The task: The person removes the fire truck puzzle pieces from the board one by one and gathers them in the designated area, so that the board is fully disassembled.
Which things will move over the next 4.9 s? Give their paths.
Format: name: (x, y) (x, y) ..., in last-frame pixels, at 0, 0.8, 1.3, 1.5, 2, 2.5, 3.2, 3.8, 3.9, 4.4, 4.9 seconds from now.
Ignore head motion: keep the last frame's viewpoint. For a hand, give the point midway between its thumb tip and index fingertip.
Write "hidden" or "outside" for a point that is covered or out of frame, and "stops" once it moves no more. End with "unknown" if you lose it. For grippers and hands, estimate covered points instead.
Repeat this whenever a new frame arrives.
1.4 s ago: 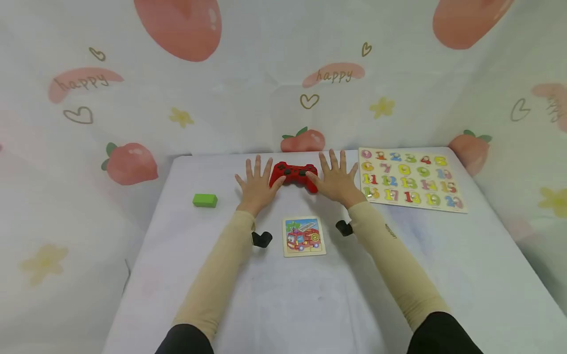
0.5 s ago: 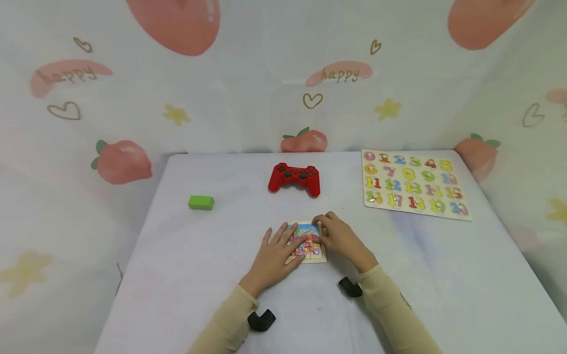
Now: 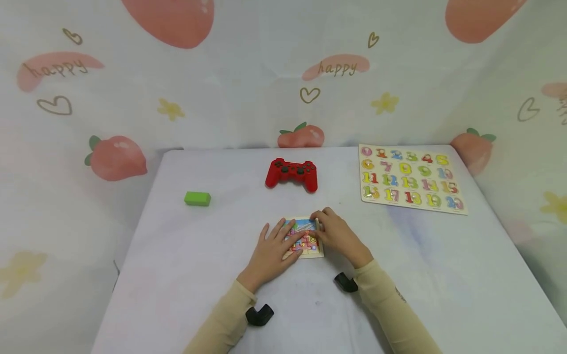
blue and white corner puzzle piece with red tab: (311, 223) (311, 224) (310, 224) (310, 224) (319, 219) (362, 221) (370, 221) stops
right hand: (308, 228) (310, 224) (309, 220) (308, 218) (322, 214) (364, 217) (371, 217) (368, 215) (361, 215) (313, 237) (313, 237)

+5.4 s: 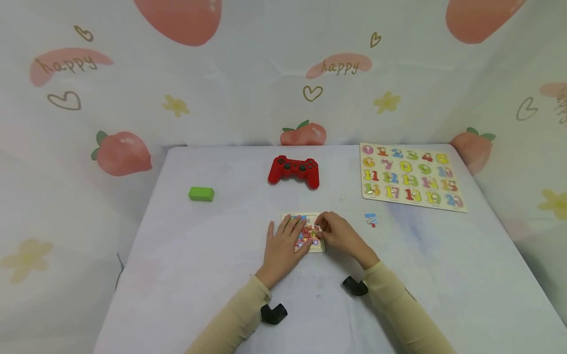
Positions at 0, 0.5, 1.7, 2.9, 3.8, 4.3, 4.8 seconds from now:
red puzzle piece with yellow hose: (314, 233) (313, 233) (378, 238) stops
right hand: (315, 231) (315, 227) (382, 234) (379, 233) (321, 237) (316, 242) (315, 242)

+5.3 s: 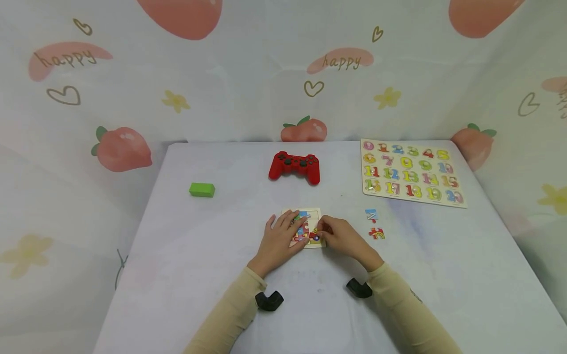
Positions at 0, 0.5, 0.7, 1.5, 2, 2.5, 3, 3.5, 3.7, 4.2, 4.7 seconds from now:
red and yellow corner puzzle piece with wheel: (315, 237) (341, 238) (363, 242) (385, 252) stops
right hand: (316, 234) (343, 236) (366, 239) (387, 250) (387, 251) (375, 239) (312, 222) (305, 220) (305, 220) stops

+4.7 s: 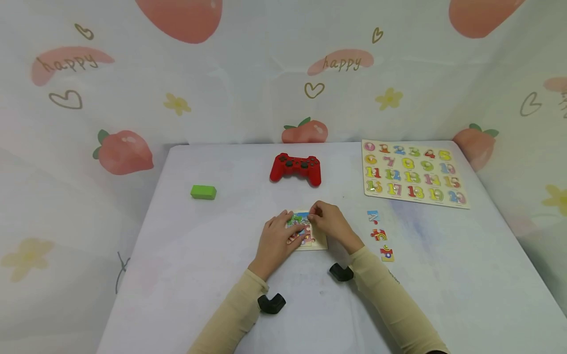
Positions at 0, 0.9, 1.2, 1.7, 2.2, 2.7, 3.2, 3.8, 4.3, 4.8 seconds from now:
blue edge puzzle piece with green tab: (302, 216) (356, 211) stops
red puzzle piece with blue window: (305, 231) (305, 231) (305, 231) (305, 231) (305, 231) (305, 231) (303, 230) (303, 230) (302, 231) (344, 227)
right hand: (308, 218) (364, 212) (361, 214) (360, 215) (348, 206) (307, 230) (307, 230) (306, 229) (307, 225) (347, 223)

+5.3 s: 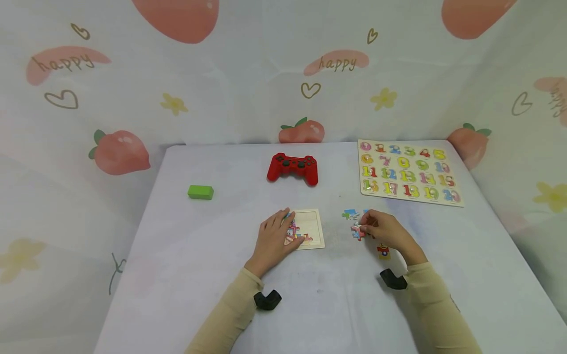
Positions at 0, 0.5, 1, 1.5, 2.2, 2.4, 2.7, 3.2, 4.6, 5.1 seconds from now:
red and yellow edge puzzle piece with wheel: (305, 238) (305, 238) (305, 238) (305, 238) (300, 241) (300, 241) (301, 240) (330, 240) (360, 251) (360, 251)
right hand: (361, 228) (359, 229) (358, 228) (327, 234) (304, 241) (304, 241) (303, 239) (335, 237) (347, 239) (295, 226)

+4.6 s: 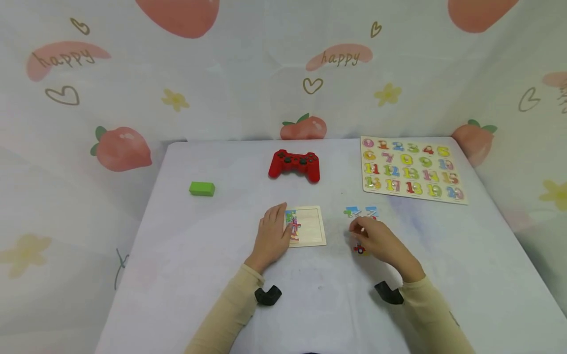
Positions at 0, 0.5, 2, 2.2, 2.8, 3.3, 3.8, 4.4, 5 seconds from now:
green and blue corner puzzle piece: (291, 215) (291, 215) (305, 212) (320, 212) (333, 212) stops
right hand: (349, 236) (297, 223) (307, 216) (322, 216) (337, 217) (338, 215) (325, 210) (294, 227) (293, 222)

